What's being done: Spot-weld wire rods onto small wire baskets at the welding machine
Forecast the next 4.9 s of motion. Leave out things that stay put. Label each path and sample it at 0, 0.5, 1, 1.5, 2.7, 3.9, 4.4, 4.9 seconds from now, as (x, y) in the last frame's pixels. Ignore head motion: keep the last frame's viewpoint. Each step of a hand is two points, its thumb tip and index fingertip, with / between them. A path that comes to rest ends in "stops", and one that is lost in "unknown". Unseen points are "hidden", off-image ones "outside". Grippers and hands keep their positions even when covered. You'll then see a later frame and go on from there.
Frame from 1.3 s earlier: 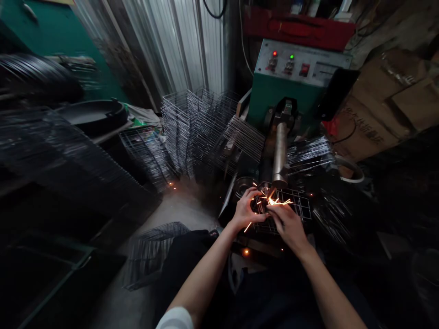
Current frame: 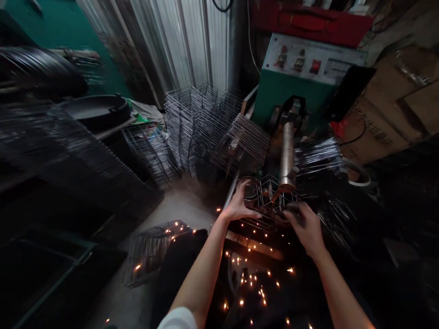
small wire basket: (270, 202) (267, 203) (266, 236) (290, 236) (285, 217) (276, 208) (272, 204) (274, 202)
left hand: (257, 217)/(249, 184) (248, 224)/(242, 199) (238, 247)/(231, 210) (269, 247)/(267, 221) (270, 219)/(265, 200) (268, 206)/(263, 188) (254, 186)/(256, 185) (255, 184)/(258, 183)
right hand: (288, 212)/(287, 210) (297, 235)/(300, 230) (281, 284)/(269, 265) (283, 252)/(269, 240) (280, 220)/(269, 213) (279, 203)/(278, 207) (291, 183)/(289, 184) (289, 184)/(288, 182)

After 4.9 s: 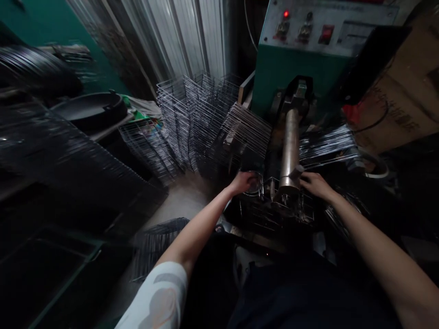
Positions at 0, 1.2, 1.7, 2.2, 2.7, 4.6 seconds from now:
small wire basket: (277, 201) (283, 210) (286, 237) (264, 252) (269, 252) (274, 238)
left hand: (255, 181)/(260, 180) (259, 212)/(261, 186) (264, 252)/(262, 221) (256, 276)/(246, 243) (261, 280)/(251, 247) (249, 259)/(243, 229)
right hand: (293, 181)/(292, 178) (314, 187)/(312, 187) outside (361, 302)/(362, 300) outside outside

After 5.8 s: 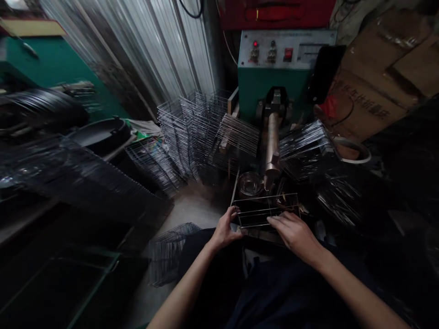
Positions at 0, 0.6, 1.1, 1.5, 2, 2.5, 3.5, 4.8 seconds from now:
small wire basket: (265, 212) (267, 206) (265, 202) (265, 199) (263, 195) (260, 190) (264, 220) (264, 229)
bunch of short wire rods: (272, 218) (272, 210) hidden hidden hidden hidden (287, 226) (267, 221)
left hand: (245, 232)/(240, 210) (246, 225)/(242, 204) (247, 219)/(241, 200) (247, 213)/(241, 196) (243, 207)/(237, 190) (244, 202)/(238, 186) (252, 227)/(254, 204) (261, 236)/(256, 210)
right hand: (278, 226)/(267, 220) (279, 218)/(268, 212) (275, 206)/(270, 205) (273, 198)/(274, 200) (275, 193)/(275, 194) (273, 189)/(273, 190) (286, 229)/(287, 227) (275, 233)/(265, 225)

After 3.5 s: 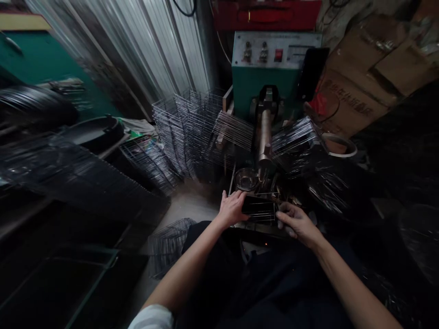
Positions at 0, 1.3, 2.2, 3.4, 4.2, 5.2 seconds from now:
small wire basket: (259, 207) (259, 216) (265, 213) (264, 193) (258, 183) (258, 183)
bunch of short wire rods: (279, 210) (262, 209) (264, 211) hidden hidden (310, 192)
left hand: (248, 215)/(249, 194) (256, 222)/(251, 199) (255, 221)/(255, 202) (257, 203)/(254, 187) (253, 186)/(250, 170) (242, 204)/(238, 188)
right hand: (278, 212)/(279, 212) (269, 220)/(260, 213) (270, 220)/(261, 216) (271, 203)/(261, 199) (267, 182)/(268, 183) (308, 195)/(310, 197)

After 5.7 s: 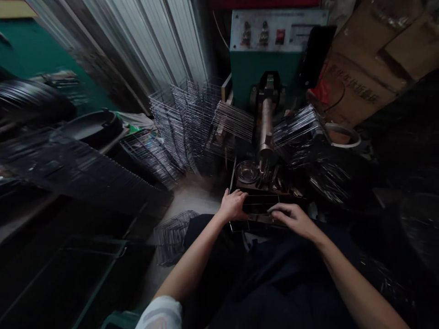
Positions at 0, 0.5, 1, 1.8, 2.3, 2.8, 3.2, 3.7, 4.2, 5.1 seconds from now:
small wire basket: (257, 211) (262, 205) (263, 199) (266, 190) (266, 186) (264, 179) (263, 172) (262, 172) (260, 174) (266, 200)
bunch of short wire rods: (272, 212) (263, 200) hidden hidden hidden hidden hidden (292, 172) (311, 180) (264, 198)
left hand: (248, 217)/(250, 195) (252, 212)/(252, 189) (255, 207)/(255, 183) (255, 200)/(256, 175) (256, 195)/(254, 172) (255, 184)/(254, 164) (252, 174)/(253, 154) (244, 183)/(235, 150) (245, 192)/(241, 177) (256, 207)/(258, 183)
right hand: (273, 212)/(269, 213) (269, 210)/(259, 205) (271, 204)/(260, 199) (273, 198)/(261, 193) (271, 192)/(261, 188) (267, 179)/(267, 178) (269, 172)/(271, 173) (288, 173)/(289, 169) (311, 189)/(311, 187) (272, 206)/(261, 200)

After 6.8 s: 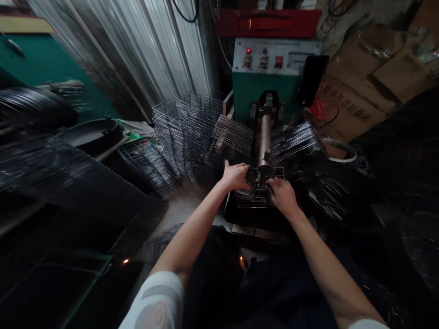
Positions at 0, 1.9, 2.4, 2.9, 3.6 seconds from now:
small wire basket: (259, 186) (167, 252) (166, 254) (169, 252) (171, 247)
left hand: (252, 189)/(251, 170) (145, 270)/(146, 273) (140, 272)/(137, 274) (172, 249)/(166, 251) (180, 258)/(179, 251)

